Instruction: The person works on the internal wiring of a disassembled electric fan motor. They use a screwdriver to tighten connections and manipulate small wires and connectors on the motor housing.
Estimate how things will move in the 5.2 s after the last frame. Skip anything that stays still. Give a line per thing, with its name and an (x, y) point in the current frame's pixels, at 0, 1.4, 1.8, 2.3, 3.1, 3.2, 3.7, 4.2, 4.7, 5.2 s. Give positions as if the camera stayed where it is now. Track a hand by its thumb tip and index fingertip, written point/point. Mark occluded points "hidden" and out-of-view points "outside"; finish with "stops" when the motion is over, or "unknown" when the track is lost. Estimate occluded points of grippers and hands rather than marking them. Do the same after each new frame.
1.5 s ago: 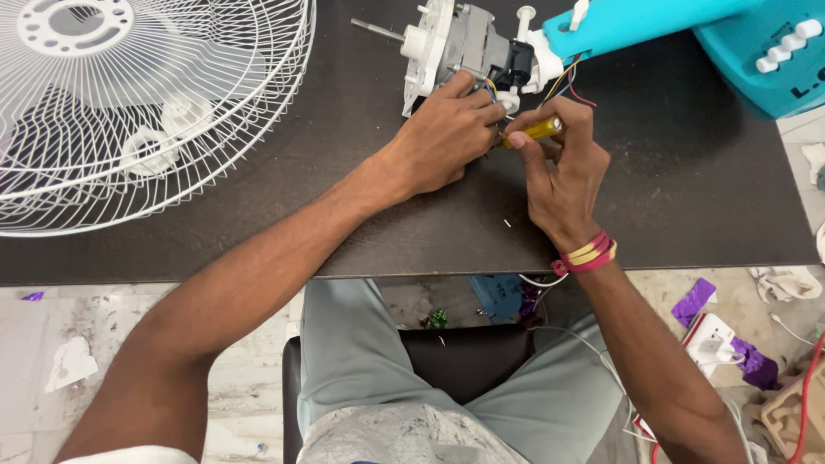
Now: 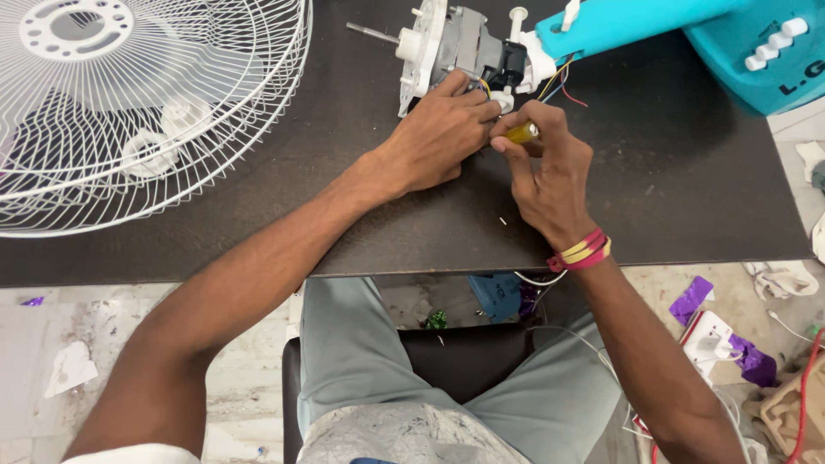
yellow screwdriver: (518, 133) (549, 125) (498, 164) (506, 178) stops
thin fan motor wires: (498, 119) (515, 121) (513, 119) (518, 120) (513, 122) (513, 121) (516, 121) (511, 125) (515, 121) (508, 125)
left hand: (457, 154)/(480, 129) (474, 142)/(483, 138) (496, 126)/(495, 115) (505, 129)/(501, 117) (494, 126)/(505, 120) (492, 128)/(503, 121) (489, 128)/(498, 123) (487, 127)/(492, 125) (490, 128)/(493, 127) (494, 135)/(492, 127)
right hand: (497, 133)/(522, 109) (535, 109)/(553, 98) (516, 144)/(517, 135) (526, 125)/(523, 127) (517, 132)/(508, 138) (518, 130)/(508, 141) (520, 127)/(512, 149) (511, 132)/(520, 129) (518, 117)/(512, 161) (517, 128)/(521, 122)

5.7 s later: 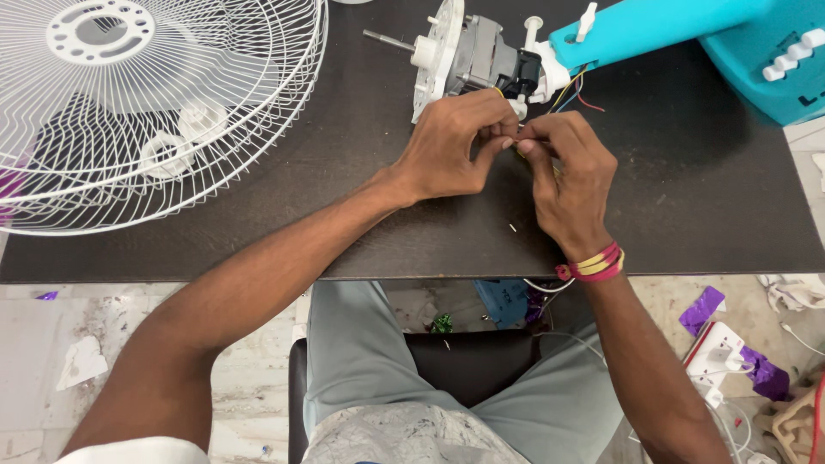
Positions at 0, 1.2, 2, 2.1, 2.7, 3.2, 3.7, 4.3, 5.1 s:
right hand: (526, 137)/(529, 132) (517, 151)/(529, 145) (515, 155)/(517, 144) (514, 155)/(518, 147) (510, 164)/(521, 128) (512, 158)/(514, 147) (515, 155)/(526, 155) (517, 157)/(514, 145) (520, 153)/(536, 152)

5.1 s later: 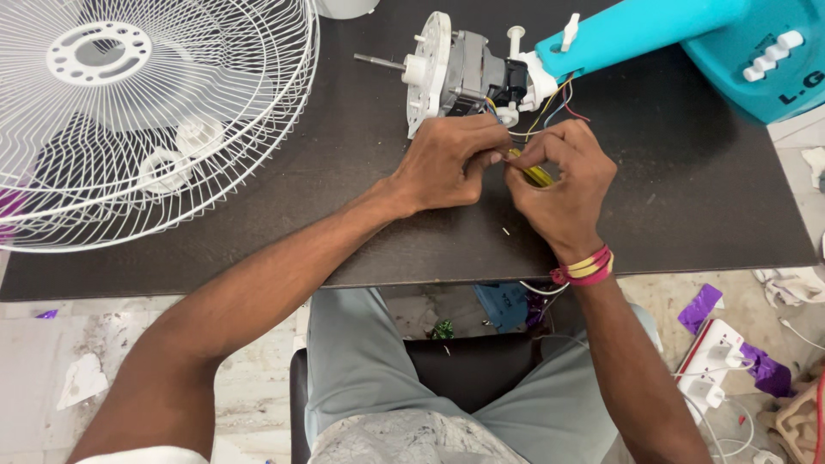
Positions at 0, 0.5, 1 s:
right hand: (510, 159)/(525, 157) (512, 162)/(506, 149) (513, 162)/(520, 162)

